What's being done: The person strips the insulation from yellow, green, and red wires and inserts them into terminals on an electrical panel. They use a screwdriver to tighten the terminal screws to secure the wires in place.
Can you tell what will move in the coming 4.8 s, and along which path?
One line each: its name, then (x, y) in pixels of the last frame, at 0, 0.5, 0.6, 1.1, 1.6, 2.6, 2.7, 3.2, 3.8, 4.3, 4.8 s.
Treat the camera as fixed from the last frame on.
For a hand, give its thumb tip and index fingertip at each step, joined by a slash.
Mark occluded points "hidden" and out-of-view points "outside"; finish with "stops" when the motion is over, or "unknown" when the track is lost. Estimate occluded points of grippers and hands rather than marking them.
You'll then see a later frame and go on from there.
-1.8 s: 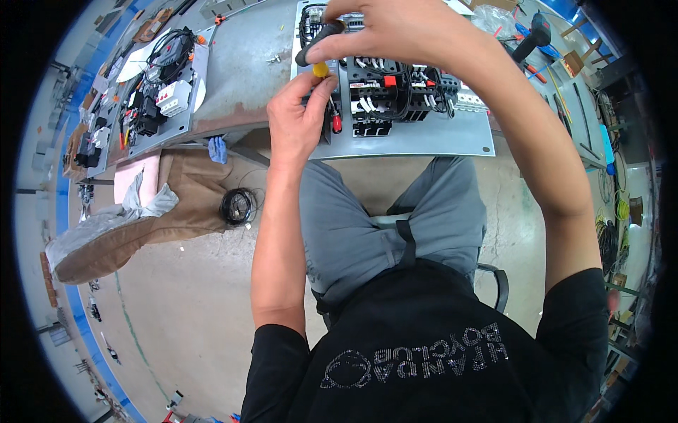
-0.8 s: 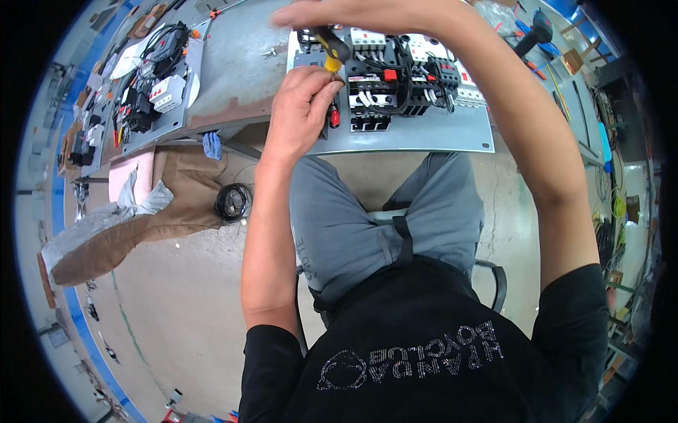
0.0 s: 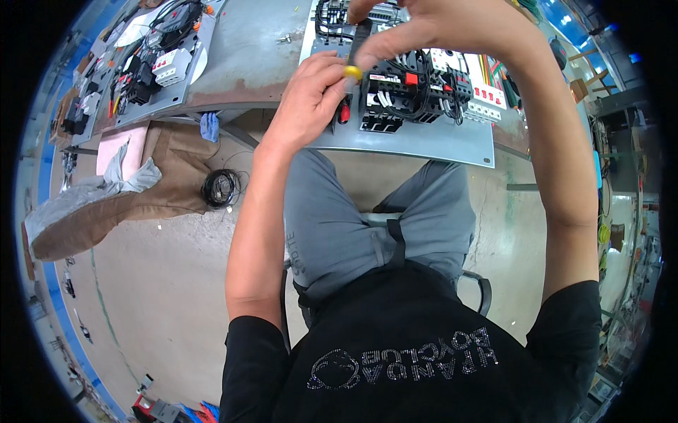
yellow and black T-handle hex driver: (358, 59) (356, 46) (354, 49) (351, 44) (349, 41) (357, 48) (357, 47) (348, 51) (343, 60) (347, 53) (350, 54)
left hand: (350, 84)/(348, 76) (335, 165)/(331, 160) (344, 160)/(338, 152) (363, 143)/(355, 128) (348, 129)/(342, 115) (346, 129)/(333, 112) (346, 129)/(332, 111) (344, 124)/(333, 112) (354, 121)/(336, 112) (347, 122)/(336, 113) (346, 122)/(336, 113)
right hand: (369, 52)/(371, 22) (350, 13)/(333, 14) (364, 28)/(332, 19) (360, 32)/(346, 1) (346, 41)/(330, 28) (319, 21)/(327, 21) (331, 19)/(332, 31) (332, 23)/(331, 8) (351, 59)/(345, 30) (339, 35)/(317, 20) (325, 30)/(367, 49)

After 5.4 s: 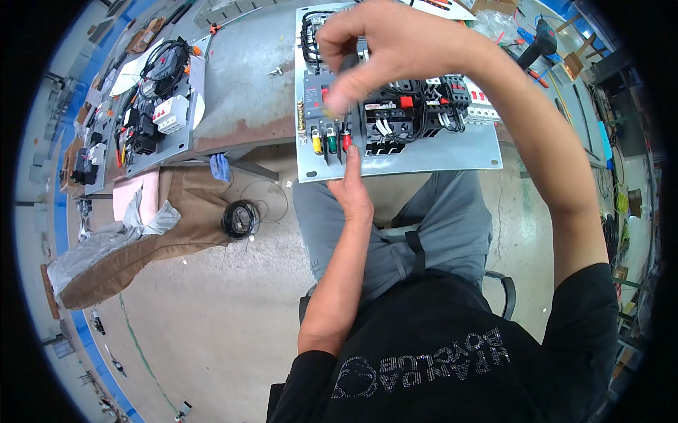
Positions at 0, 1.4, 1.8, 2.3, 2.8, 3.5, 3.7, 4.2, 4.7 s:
yellow and black T-handle hex driver: (342, 85) (339, 74) (345, 83) (345, 96) (346, 92) (339, 79) (356, 79) (339, 89) (339, 91)
left hand: (350, 148)/(342, 139) (353, 144)/(296, 115) (349, 142)/(300, 116) (347, 144)/(302, 118) (348, 142)/(301, 116) (348, 142)/(300, 116) (351, 142)/(302, 116) (349, 151)/(296, 115) (344, 116)/(338, 108)
right hand: (342, 97)/(342, 76) (350, 101)/(325, 50) (310, 76)/(317, 80) (300, 81)/(347, 63) (324, 70)/(317, 68) (317, 81)/(334, 74) (307, 77)/(286, 86) (294, 60)/(294, 78) (302, 62)/(309, 77)

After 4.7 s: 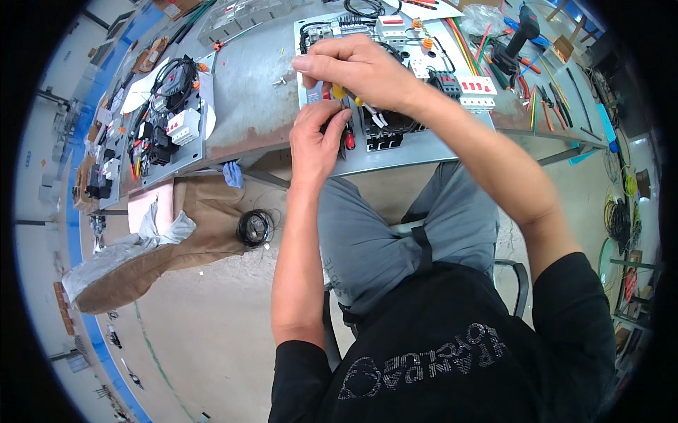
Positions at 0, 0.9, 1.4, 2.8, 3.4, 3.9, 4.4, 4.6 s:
yellow and black T-handle hex driver: (339, 92) (382, 115) (342, 118) (465, 86) (443, 81) (379, 75) (386, 83) (395, 85)
silver terminal screw: (279, 81) (279, 81) (279, 81) hidden (272, 86) (309, 134) (319, 139) (330, 145)
left hand: (347, 115)/(341, 109) (371, 148)/(352, 111) (353, 147)/(349, 116) (275, 88)/(274, 83) (278, 84)/(277, 82) (312, 143)/(309, 128) (321, 148)/(321, 134) (329, 152)/(328, 141)
right hand: (303, 67)/(311, 81) (359, 114)/(353, 104) (337, 102)/(343, 96) (458, 53)/(450, 64) (451, 69)/(442, 71) (389, 67)/(382, 59) (391, 82)/(386, 69) (390, 86)/(387, 77)

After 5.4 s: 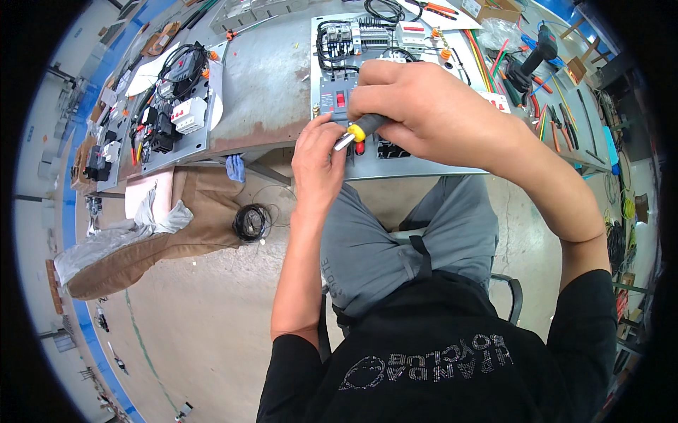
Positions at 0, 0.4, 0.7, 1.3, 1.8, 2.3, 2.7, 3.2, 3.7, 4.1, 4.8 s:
yellow and black T-handle hex driver: (363, 128) (337, 131) (332, 129) (318, 88) (324, 63) (345, 87) (334, 80) (333, 79) (334, 81) (338, 92) (341, 82)
left hand: (344, 141)/(342, 124) (345, 141)/(341, 130) (345, 143)/(341, 127) (346, 147)/(329, 122) (347, 153)/(330, 123) (348, 113)/(346, 107) (342, 108)/(343, 106) (341, 114)/(340, 108) (342, 114)/(344, 113) (343, 120)/(346, 117) (346, 120)/(350, 115)
right hand: (380, 125)/(368, 113) (360, 129)/(346, 115) (355, 128)/(346, 113) (338, 92)/(323, 81) (337, 80)/(330, 70) (316, 80)/(299, 61) (289, 60)/(318, 60) (346, 104)/(341, 67) (337, 61)/(337, 39) (296, 93)/(283, 66) (336, 61)/(322, 32)

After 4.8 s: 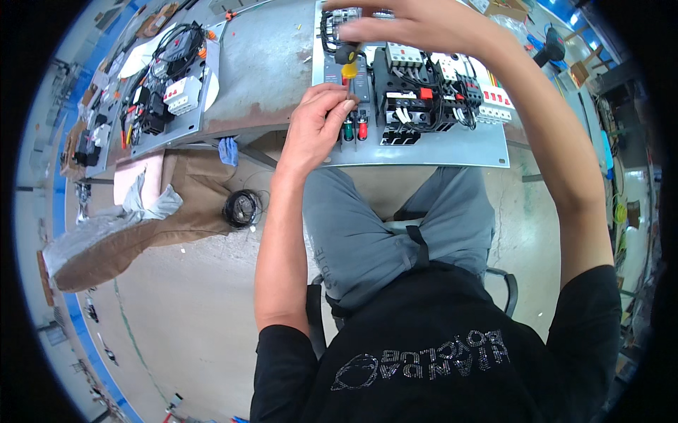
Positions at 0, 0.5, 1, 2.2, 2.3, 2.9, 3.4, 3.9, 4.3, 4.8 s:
yellow and black T-handle hex driver: (349, 63) (347, 63) (343, 90) (358, 62) (354, 68) (352, 67) (355, 76) (349, 73) stops
silver terminal screw: (349, 116) (347, 116) hidden hidden hidden (341, 115) (330, 122) stops
left hand: (349, 104)/(352, 99) (349, 104)/(352, 98) (345, 105)/(348, 98) (355, 106)/(351, 99) (357, 103)/(351, 96) (319, 164)/(321, 158) (359, 156)/(354, 144) (358, 152)/(356, 144) stops
right hand: (349, 39)/(334, 10) (320, 38)/(301, 14) (307, 83)/(276, 54) (330, 31)/(331, 31) (338, 43)/(335, 39) (330, 46)/(349, 57) (384, 93)/(334, 58) (367, 85)/(331, 52) (368, 90)/(335, 56) (361, 83)/(333, 53)

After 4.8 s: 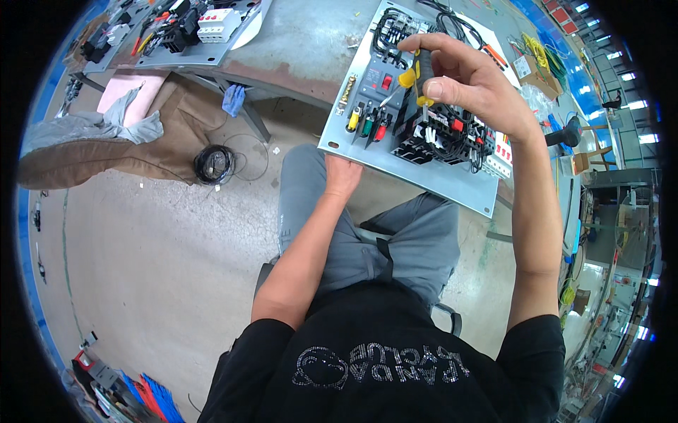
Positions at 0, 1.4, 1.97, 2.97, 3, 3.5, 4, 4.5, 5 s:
yellow and black T-handle hex driver: (412, 77) (410, 74) (400, 79) (393, 74) (395, 73) (395, 69) (407, 84) (401, 80) hidden
left hand: (358, 149)/(358, 139) (355, 147)/(352, 134) (351, 146)/(347, 132) (383, 82)/(381, 75) (384, 82)/(382, 75) (390, 93)/(393, 88) (388, 94)/(394, 90) (385, 94)/(389, 100) (392, 99)/(401, 101)
right hand: (423, 90)/(404, 52) (404, 53)/(406, 38) (400, 71)/(422, 63) (380, 40)/(413, 64) (385, 40)/(412, 64) (403, 81)/(425, 59) (359, 69)/(329, 54) (374, 31)/(355, 22) (399, 102)/(393, 79)

